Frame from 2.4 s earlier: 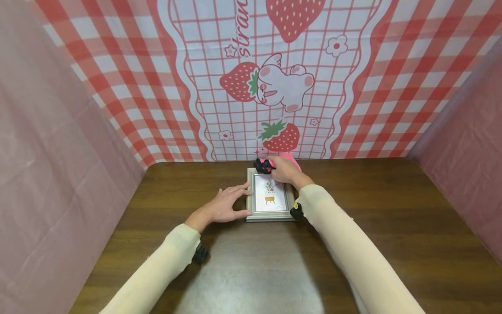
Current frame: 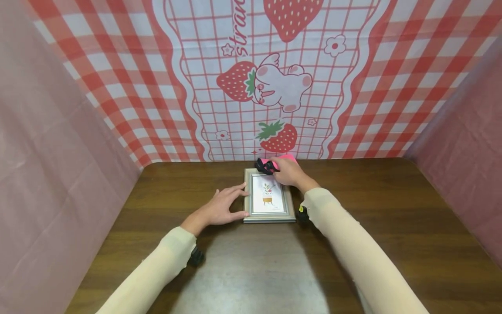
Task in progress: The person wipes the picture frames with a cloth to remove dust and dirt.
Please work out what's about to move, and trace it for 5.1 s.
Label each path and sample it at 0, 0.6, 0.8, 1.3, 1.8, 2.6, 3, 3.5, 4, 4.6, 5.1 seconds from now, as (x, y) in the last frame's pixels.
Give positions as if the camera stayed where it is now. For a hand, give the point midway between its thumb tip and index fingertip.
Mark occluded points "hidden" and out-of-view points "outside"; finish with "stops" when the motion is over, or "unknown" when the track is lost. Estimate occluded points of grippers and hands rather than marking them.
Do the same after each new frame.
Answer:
pink cloth with black trim: (275, 164) (267, 165) (260, 165) (259, 165) (265, 165) (271, 163) (278, 159) (284, 161) (281, 170) (275, 195) (270, 219)
right hand: (275, 166) (262, 168) (254, 168) (253, 169) (263, 169) (276, 166) (285, 160) (294, 161) (291, 169) (285, 192) (278, 225)

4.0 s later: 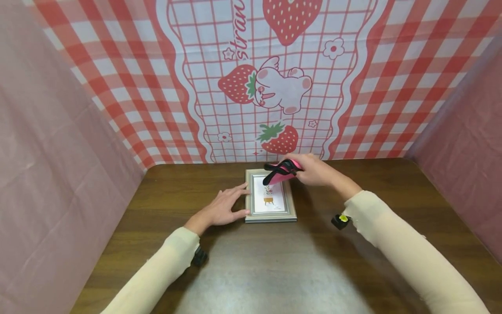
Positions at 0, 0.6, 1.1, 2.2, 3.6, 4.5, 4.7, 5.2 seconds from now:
pink cloth with black trim: (282, 171) (276, 195) (271, 219) (277, 253) (279, 254) stops
left hand: (257, 201) (256, 201) (256, 202) (257, 202) (244, 199) (232, 209) (233, 212) (248, 224)
right hand: (291, 170) (286, 192) (278, 224) (279, 273) (296, 267) (313, 222) (312, 214) (303, 198)

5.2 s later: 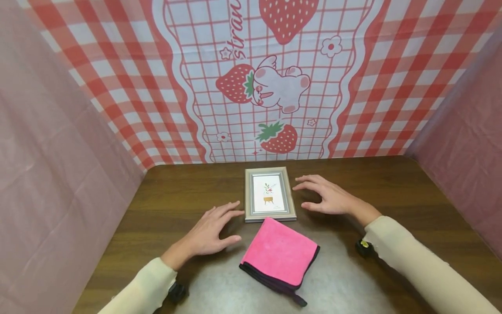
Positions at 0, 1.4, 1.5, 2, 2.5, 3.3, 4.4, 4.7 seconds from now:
pink cloth with black trim: (280, 253) (280, 253) (280, 253) (281, 253) (282, 252) (285, 250) (276, 235) (264, 221)
left hand: (248, 224) (285, 270) (286, 271) (286, 268) (287, 265) (286, 254) (274, 232) (262, 221)
right hand: (302, 197) (290, 184) (290, 184) (288, 187) stops

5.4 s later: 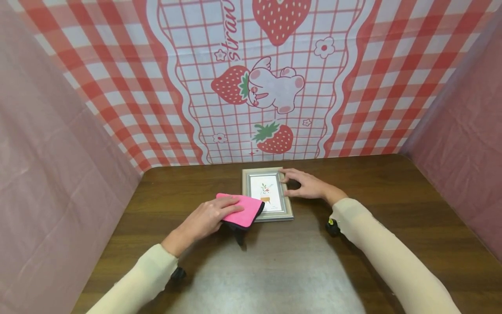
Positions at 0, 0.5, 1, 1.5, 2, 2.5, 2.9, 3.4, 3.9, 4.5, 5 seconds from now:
pink cloth with black trim: (240, 210) (241, 213) (240, 210) (242, 198) (244, 184) (244, 182) (243, 182) (244, 188) (244, 196) (244, 202) (244, 195)
left hand: (240, 212) (243, 219) (246, 215) (246, 204) (249, 189) (250, 188) (251, 189) (251, 195) (251, 204) (251, 210) (251, 201)

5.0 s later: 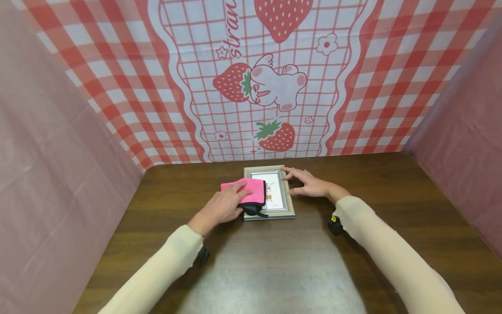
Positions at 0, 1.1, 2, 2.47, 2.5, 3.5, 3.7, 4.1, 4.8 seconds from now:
pink cloth with black trim: (246, 194) (246, 179) (246, 194) (246, 202) (246, 202) (245, 191) (238, 184) (226, 177) (224, 179)
left hand: (253, 199) (254, 185) (254, 202) (254, 211) (254, 212) (244, 192) (236, 184) (227, 179) (230, 173)

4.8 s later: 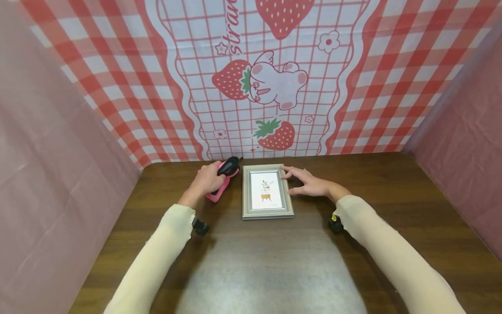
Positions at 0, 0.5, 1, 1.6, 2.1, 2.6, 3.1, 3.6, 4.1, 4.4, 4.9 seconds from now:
pink cloth with black trim: (223, 178) (231, 179) (235, 180) (235, 180) (237, 186) (237, 197) (237, 209) (236, 209) (235, 202) (235, 191) (235, 182)
left hand: (229, 171) (240, 172) (246, 173) (248, 173) (246, 180) (247, 194) (247, 205) (246, 205) (246, 194) (246, 183) (247, 173)

